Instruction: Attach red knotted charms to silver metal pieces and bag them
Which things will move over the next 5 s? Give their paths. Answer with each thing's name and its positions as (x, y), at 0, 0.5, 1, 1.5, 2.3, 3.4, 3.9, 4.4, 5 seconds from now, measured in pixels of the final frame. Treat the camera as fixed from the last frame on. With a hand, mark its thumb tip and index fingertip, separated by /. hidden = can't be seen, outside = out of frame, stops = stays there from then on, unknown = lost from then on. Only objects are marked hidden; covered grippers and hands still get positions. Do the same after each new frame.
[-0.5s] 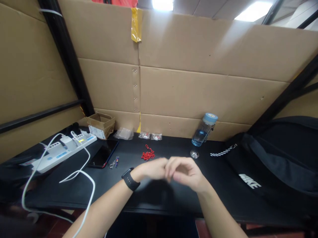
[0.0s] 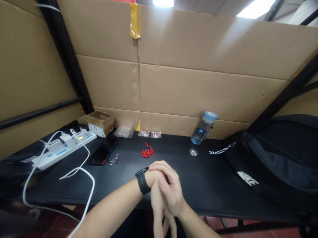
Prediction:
small clear plastic bag: hidden hidden hidden hidden (126, 131) (163, 142) stops
left hand: (172, 175)/(175, 169) (173, 191)/(173, 184) (147, 135)/(148, 140) (142, 139)/(140, 145) (126, 132)/(124, 127) (167, 151)/(170, 148) (143, 136)/(144, 135) (147, 146)/(147, 146) (144, 145)/(143, 146)
right hand: (160, 179)/(151, 171) (152, 188)/(145, 182) (186, 143)/(184, 143) (192, 140)/(191, 148) (188, 144)/(188, 150) (189, 145)/(187, 147) (196, 142)/(195, 139) (193, 154)/(191, 147) (195, 155)/(192, 149)

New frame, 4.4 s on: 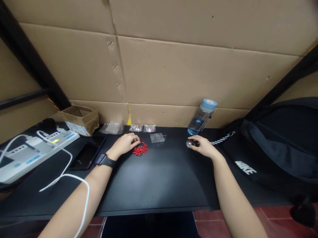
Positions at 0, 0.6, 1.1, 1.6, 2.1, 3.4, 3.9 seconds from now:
round silver metal piece: (190, 143) (189, 143) (176, 141) (164, 150) (163, 153) (162, 151) (161, 155)
red knotted charm: (140, 142) (137, 142) (151, 141) (163, 151) (163, 155) (162, 152) (163, 155)
left hand: (140, 142)/(140, 142) (136, 141)/(135, 143) (150, 142)/(150, 141) (159, 151)/(159, 151) (159, 152)/(160, 151) (158, 150)/(159, 149) (162, 159)/(165, 153)
right hand: (190, 146)/(188, 140) (192, 148)/(189, 142) (176, 148)/(175, 135) (166, 160)/(164, 145) (164, 162)/(162, 146) (163, 152)/(163, 156) (166, 157)/(166, 158)

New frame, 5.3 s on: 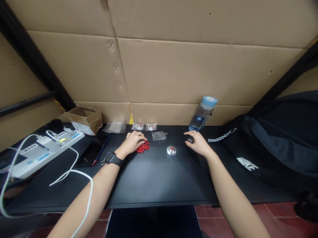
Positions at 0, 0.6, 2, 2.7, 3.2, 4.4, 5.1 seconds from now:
round silver metal piece: (190, 139) (191, 141) (163, 147) (163, 147) (163, 147) (161, 157) (159, 154)
red knotted charm: (145, 141) (145, 139) (163, 147) (162, 146) hidden (162, 155) (160, 152)
left hand: (145, 142)/(147, 141) (142, 136)/(142, 135) (162, 146)/(162, 148) (163, 147)/(162, 149) (162, 147)/(163, 149) (164, 158)/(164, 158) (160, 152)/(160, 152)
right hand: (186, 142)/(183, 135) (192, 145)/(189, 138) (165, 157)/(165, 141) (163, 157)/(165, 141) (162, 156)/(165, 140) (165, 153)/(162, 154) (172, 147)/(172, 149)

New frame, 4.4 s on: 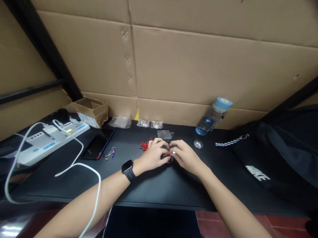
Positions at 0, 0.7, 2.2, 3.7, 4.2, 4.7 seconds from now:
small clear plastic bag: (165, 134) (165, 134) (165, 134) (165, 134) (166, 136) (168, 140)
round silver metal piece: (173, 152) (177, 150) (173, 147) (166, 148) (176, 141) (179, 145)
round silver metal piece: (168, 157) (166, 154) (169, 147) hidden hidden hidden
red knotted charm: hidden (180, 147) (174, 146) (168, 149) (178, 143) hidden
red knotted charm: (168, 155) (166, 151) (167, 147) (163, 148) (172, 142) hidden
left hand: (171, 158)/(170, 158) (166, 152)/(167, 152) (167, 148)/(168, 149) (157, 138)/(160, 128) (166, 148)/(170, 142) (171, 158)/(176, 151)
right hand: (173, 154)/(169, 154) (179, 148)/(179, 149) (175, 144)/(175, 146) (166, 154)/(166, 145) (177, 149)/(177, 139) (178, 149)/(177, 141)

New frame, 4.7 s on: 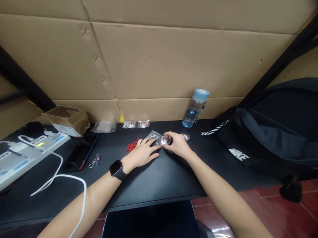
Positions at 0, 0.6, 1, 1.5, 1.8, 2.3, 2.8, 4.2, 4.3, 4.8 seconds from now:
small clear plastic bag: (155, 137) (156, 138) (156, 139) (155, 139) (155, 139) (155, 139) (155, 139) (155, 147) (156, 146) (153, 147)
round silver metal piece: (165, 140) (169, 141) (166, 142) (163, 144) (161, 143) (160, 141) (160, 141) (157, 143) stops
left hand: (158, 154)/(163, 146) (159, 156)/(164, 148) (158, 155)/(164, 149) (158, 156)/(164, 149) (158, 156)/(163, 150) (158, 157)/(163, 151) (158, 158)/(164, 151) (153, 152)/(157, 146) (154, 153)/(156, 146) (146, 149)/(151, 147)
right hand: (164, 145)/(163, 137) (168, 145)/(166, 140) (165, 146)/(164, 142) (168, 147)/(160, 143) (164, 146)/(162, 140) (165, 142)/(163, 138) (162, 144)/(160, 137) (168, 150)/(157, 143) (165, 148)/(158, 143) (160, 148)/(159, 148)

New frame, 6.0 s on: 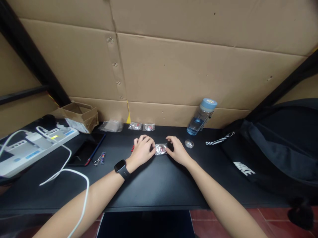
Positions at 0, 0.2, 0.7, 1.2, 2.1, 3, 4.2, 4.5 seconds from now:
small clear plastic bag: (160, 149) (160, 150) (161, 149) (160, 151) (161, 128) stops
round silver metal piece: (161, 149) (161, 150) (161, 151) (160, 151) (161, 128) stops
small clear plastic bag: hidden hidden hidden hidden (114, 126) (114, 125) (115, 126) (107, 120)
left hand: (155, 148)/(154, 148) (154, 148)/(158, 146) (156, 150)/(156, 151) (156, 149)/(151, 152) (114, 125)/(113, 125) (109, 130)/(110, 121) (113, 128)/(116, 127) (106, 122)/(107, 121)
right hand: (166, 148)/(164, 141) (170, 150)/(162, 147) (166, 150)/(165, 150) (163, 151)/(162, 147) (164, 130)/(159, 127) (188, 133)/(187, 129) (185, 136)/(184, 132) (185, 136)/(184, 132)

